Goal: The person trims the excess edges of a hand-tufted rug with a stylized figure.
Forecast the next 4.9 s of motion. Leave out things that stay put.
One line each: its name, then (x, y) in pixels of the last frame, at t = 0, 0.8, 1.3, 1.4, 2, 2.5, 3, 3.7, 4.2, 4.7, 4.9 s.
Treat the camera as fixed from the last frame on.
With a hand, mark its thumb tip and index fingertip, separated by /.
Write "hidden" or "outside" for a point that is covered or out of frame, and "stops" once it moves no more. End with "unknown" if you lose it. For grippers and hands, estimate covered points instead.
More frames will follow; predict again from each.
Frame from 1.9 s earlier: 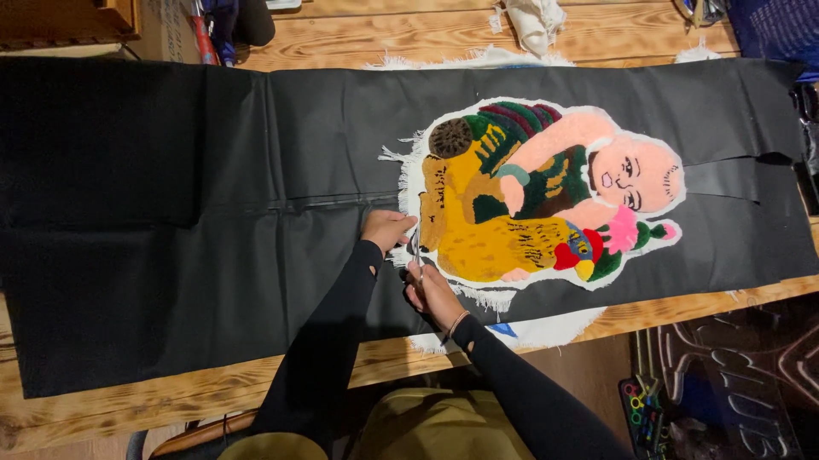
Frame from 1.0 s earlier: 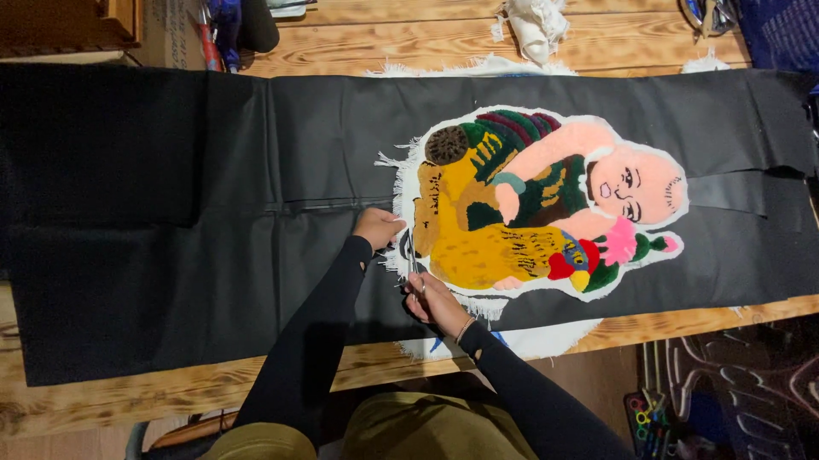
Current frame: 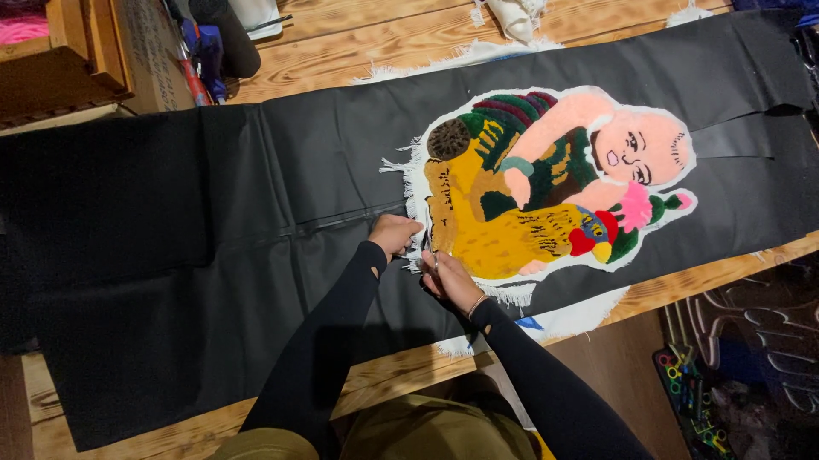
small metal scissors: (429, 248) (428, 242) (427, 239) (427, 240) (433, 230) (434, 227) (435, 225) stops
left hand: (421, 225)/(420, 230) (418, 222)/(420, 226) (420, 208)/(418, 218) (421, 206)/(417, 215) (422, 210)/(422, 214) (421, 209)/(422, 213) (418, 207)/(421, 213) (420, 200)/(418, 211) stops
right hand: (426, 252)/(427, 271) (422, 245)/(431, 264) (424, 244)/(433, 263) (426, 241)/(431, 261) (430, 233)/(434, 252) (435, 229)/(441, 248) (435, 234)/(444, 248) (440, 221)/(440, 247) (436, 226)/(452, 242) (430, 221)/(436, 242) (425, 226)/(433, 245)

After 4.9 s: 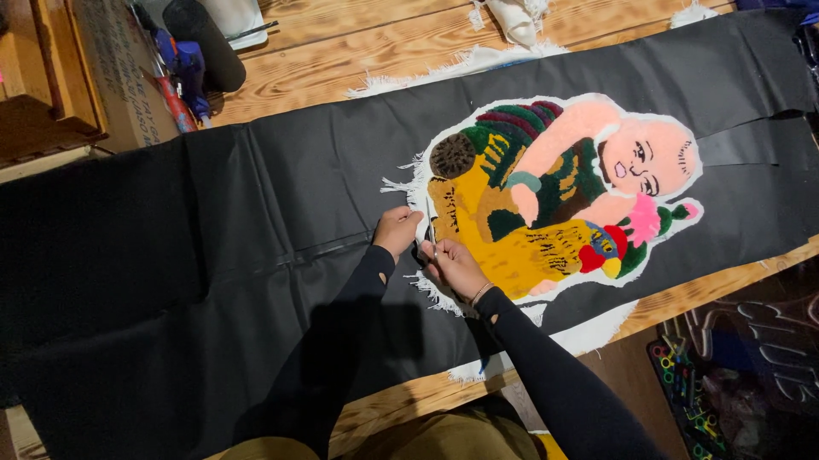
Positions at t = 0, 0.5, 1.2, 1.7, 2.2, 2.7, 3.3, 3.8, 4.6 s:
small metal scissors: (433, 235) (432, 232) (434, 225) (433, 222) (434, 222) (433, 219) (429, 217) (431, 212) (437, 209)
left hand: (420, 213)/(419, 224) (418, 215)/(419, 224) (417, 212)/(412, 227) (415, 211)/(415, 226) (426, 187)/(412, 185) (424, 187)/(421, 191) (425, 187)/(426, 192) (425, 186)/(428, 192) (433, 177)/(428, 179)
right hand: (425, 243)/(434, 261) (423, 240)/(433, 257) (429, 233)/(442, 249) (429, 229)/(441, 245) (438, 222)/(438, 244) (436, 221)/(431, 242) (423, 221)/(428, 240) (424, 214)/(430, 234) (438, 211)/(431, 233)

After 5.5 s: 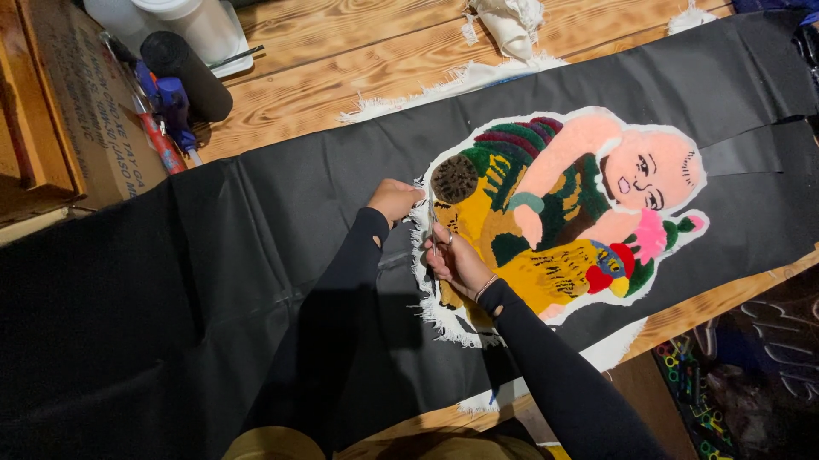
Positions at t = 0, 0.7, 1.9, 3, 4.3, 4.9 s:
small metal scissors: (433, 222) (436, 224) (434, 214) (434, 206) (432, 209) (430, 203)
left hand: (423, 191)/(419, 196) (423, 191)/(421, 198) (424, 183)/(421, 188) (426, 183)/(425, 190) (418, 173)/(415, 177) (425, 174)/(421, 181)
right hand: (439, 224)/(427, 247) (435, 231)/(442, 247) (433, 217)/(431, 235) (430, 211)/(433, 228) (445, 215)/(428, 236) (437, 202)/(423, 223)

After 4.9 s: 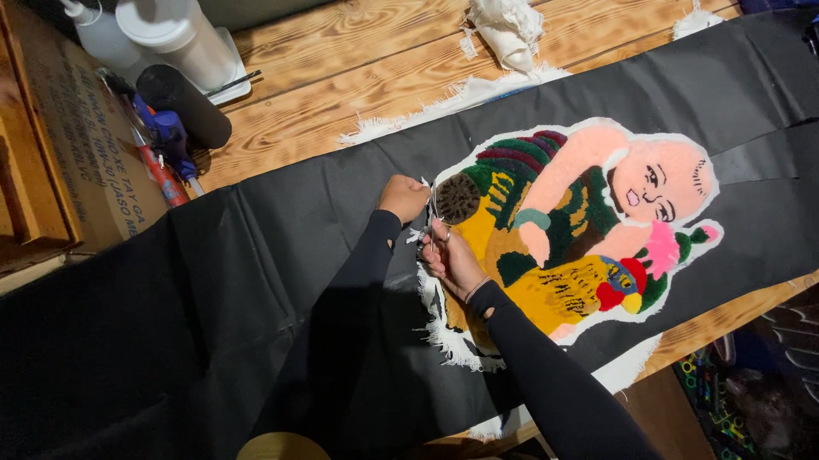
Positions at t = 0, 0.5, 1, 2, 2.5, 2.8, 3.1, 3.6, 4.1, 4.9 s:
small metal scissors: (433, 220) (434, 217) (504, 227) (576, 410) (508, 410) (523, 415) (492, 410) (596, 408) (647, 313) (692, 212)
frayed white backing cloth strip: (426, 284) (429, 284) (430, 287) (487, 405) (473, 425) (492, 427) (490, 427) (464, 404) (514, 308) (514, 53)
left hand: (427, 189)/(424, 196) (427, 190)/(424, 196) (430, 235)/(425, 220) (440, 399)/(440, 377) (469, 447)/(465, 420) (486, 448)/(486, 409) (489, 449)/(491, 416) (480, 403)/(466, 391) (509, 292)/(513, 283) (540, 69)/(508, 57)
right hand: (440, 220)/(426, 240) (429, 225)/(431, 240) (513, 238)/(497, 260) (549, 422)/(580, 412) (499, 420)/(515, 416) (515, 426)/(541, 423) (494, 427)/(503, 421) (570, 419)/(584, 418) (627, 332)/(619, 334) (675, 226)/(664, 225)

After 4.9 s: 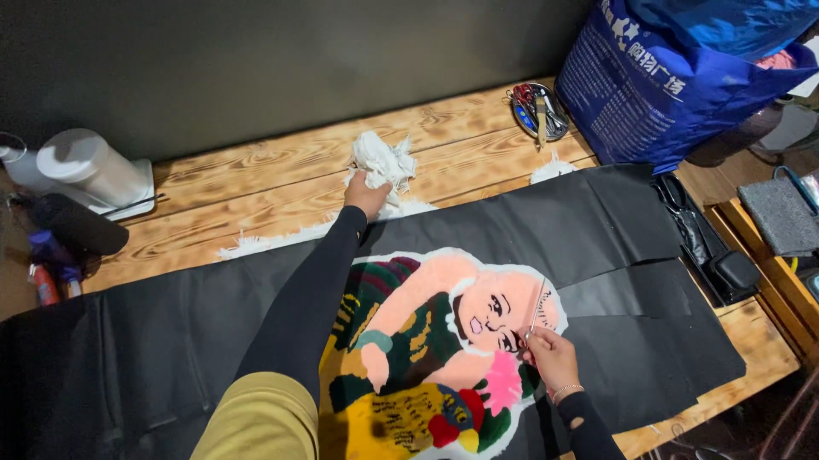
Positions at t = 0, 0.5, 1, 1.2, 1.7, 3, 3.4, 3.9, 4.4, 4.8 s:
small metal scissors: (532, 319) (535, 303) (566, 249) (578, 241) (565, 244) (541, 273) (541, 273) hidden hidden hidden
crumpled wad of white cloth scraps: (384, 160) (388, 168) (396, 174) (400, 177) (388, 170) (375, 368) outside outside outside outside
left hand: (391, 187)/(371, 176) (396, 179)/(391, 155) (396, 209)/(399, 151) (395, 209)/(401, 164) (386, 178)/(379, 154) outside/(345, 380) outside outside outside outside
right hand: (525, 333)/(520, 332) (527, 326)/(522, 323) (560, 270)/(564, 269) (575, 260)/(582, 258) (560, 261)/(572, 252) (360, 378)/(344, 380) outside outside outside outside

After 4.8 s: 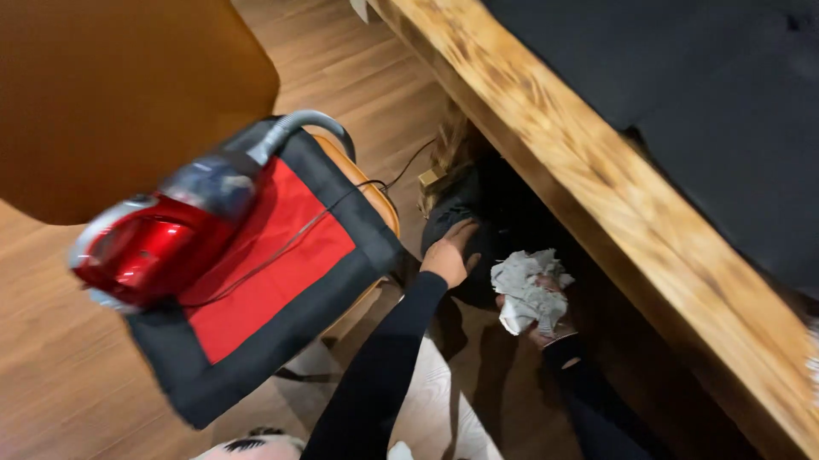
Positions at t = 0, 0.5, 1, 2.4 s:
crumpled wad of white cloth scraps: (530, 290) (533, 299) (450, 297) hidden
trash bin with black liner: (471, 236) (451, 241) (445, 310) (437, 308)
left hand: (479, 250)/(476, 222) (453, 279)/(453, 278) (443, 392)/(440, 379) (404, 357)/(401, 341)
right hand: (536, 277)/(513, 269) (522, 275)/(505, 265) (462, 282)/(438, 274) (456, 315)/(467, 317)

